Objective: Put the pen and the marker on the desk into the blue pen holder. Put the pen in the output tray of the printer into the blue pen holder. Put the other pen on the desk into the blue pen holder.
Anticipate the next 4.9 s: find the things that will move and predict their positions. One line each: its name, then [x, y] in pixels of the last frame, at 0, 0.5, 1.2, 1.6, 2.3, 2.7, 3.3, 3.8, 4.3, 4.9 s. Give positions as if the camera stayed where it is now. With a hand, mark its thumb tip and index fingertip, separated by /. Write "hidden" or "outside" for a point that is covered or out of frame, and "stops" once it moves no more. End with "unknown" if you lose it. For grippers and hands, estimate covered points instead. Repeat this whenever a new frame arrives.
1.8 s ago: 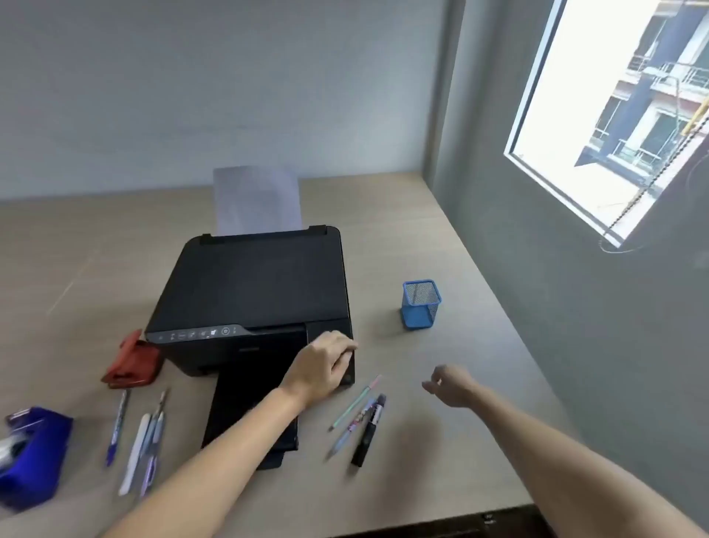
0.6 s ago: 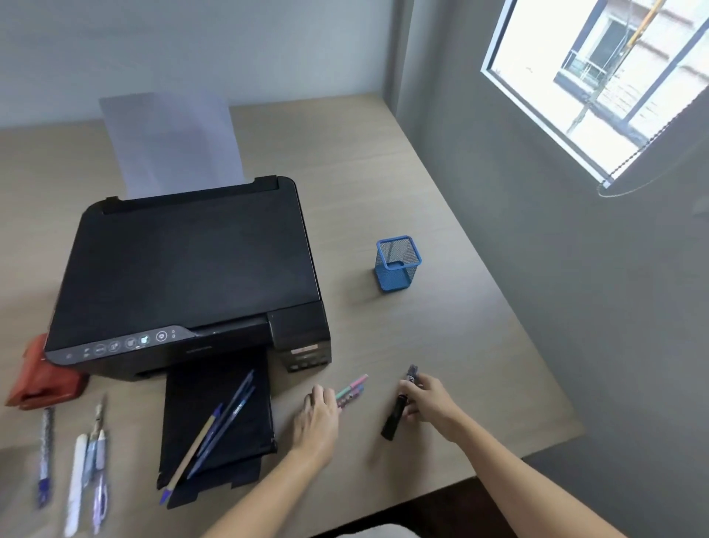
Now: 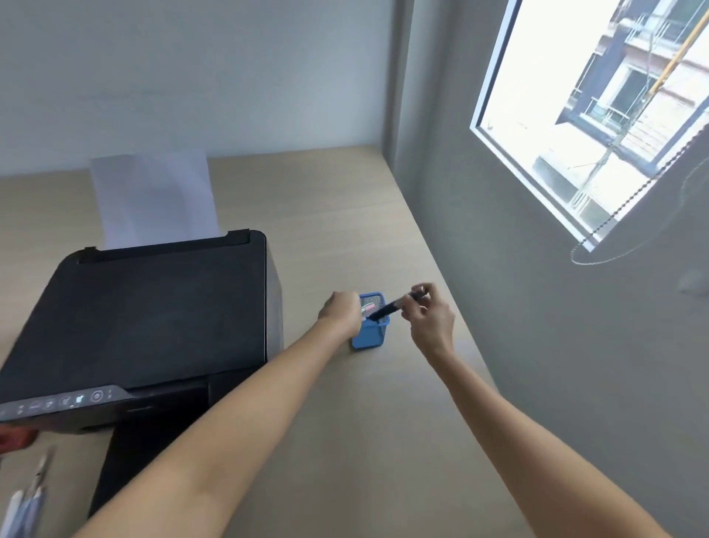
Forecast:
black marker: [397, 305] [385, 311] [377, 318] stops
pair of blue-capped pens: [141, 503] [141, 503] [159, 490] [153, 454] [234, 469] [336, 280] [361, 311] hidden hidden hidden
blue ballpoint pen: [160, 495] [160, 495] [160, 495] [184, 509] [357, 407] [410, 295] [380, 298] [371, 288] stops
white pen and blue patterned pen bunch: [12, 515] [12, 515] [12, 515] [12, 515] [12, 515] [12, 515] [12, 515] [12, 515] [16, 516] [29, 521]
bunch of pale blue and purple pens: [34, 499] [34, 499] [34, 499] [34, 499] [34, 499] [34, 499] [34, 499] [34, 499] [34, 499] [40, 518]
left hand: [353, 320]/[351, 322] [361, 326]/[359, 324] [124, 503]/[125, 494] [113, 480]/[121, 468] [206, 485]/[198, 504] [340, 288]/[346, 287] [357, 303]/[351, 287] [149, 368]/[150, 354] outside outside
right hand: [408, 299]/[411, 298] [397, 307]/[397, 298] [179, 471]/[185, 499] [191, 460]/[196, 470] [370, 402]/[364, 405] [424, 288]/[420, 291] [387, 286]/[384, 280] [257, 273]/[251, 268] outside [13, 528]/[10, 535]

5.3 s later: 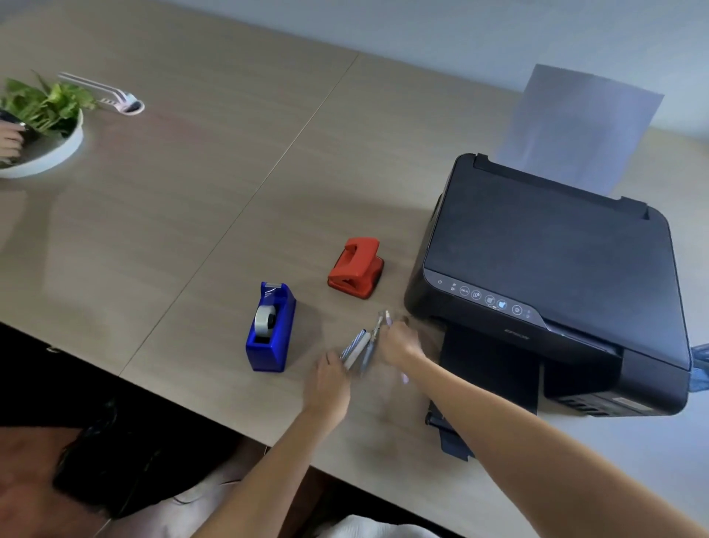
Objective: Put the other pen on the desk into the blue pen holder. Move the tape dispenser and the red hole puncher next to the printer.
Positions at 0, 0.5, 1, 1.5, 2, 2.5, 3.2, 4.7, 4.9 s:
blue ballpoint pen: outside outside outside outside outside [699, 309] [694, 297] stops
white pen and blue patterned pen bunch: [352, 352] [351, 355] [438, 320] outside outside hidden hidden hidden hidden
bunch of pale blue and purple pens: [383, 338] [386, 319] [589, 350] outside outside hidden hidden hidden hidden
blue mesh pen holder: [699, 368] [699, 368] [699, 368] [699, 368] [699, 368] [683, 338] [678, 328] stops
blue tape dispenser: [270, 326] [270, 326] [270, 326] [270, 326] [270, 326] [270, 326] [270, 326] [266, 312] [318, 279]
red hole puncher: [357, 267] [357, 267] [357, 267] [357, 267] [357, 267] [357, 267] [357, 267] [346, 242] [413, 209]
left hand: [335, 371]/[336, 360] [348, 405]/[334, 385] [448, 342]/[461, 351] outside outside outside/[705, 329] outside [281, 311]/[266, 308] [348, 289]/[328, 280]
right hand: [390, 329]/[389, 337] [385, 333]/[379, 311] [625, 338]/[621, 366] outside outside outside outside [347, 249]/[351, 238] [427, 220]/[422, 207]

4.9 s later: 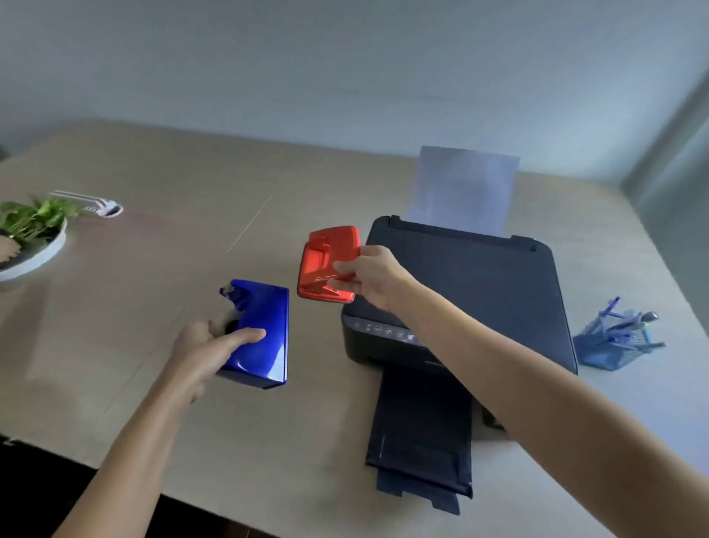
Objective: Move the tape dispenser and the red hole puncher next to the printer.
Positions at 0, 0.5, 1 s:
blue tape dispenser: [256, 333] [586, 402] [627, 435]
red hole puncher: [329, 264] outside outside
left hand: [266, 335]/[253, 330] [636, 420]/[612, 408] [667, 445]/[652, 443]
right hand: [333, 272]/[334, 262] outside outside

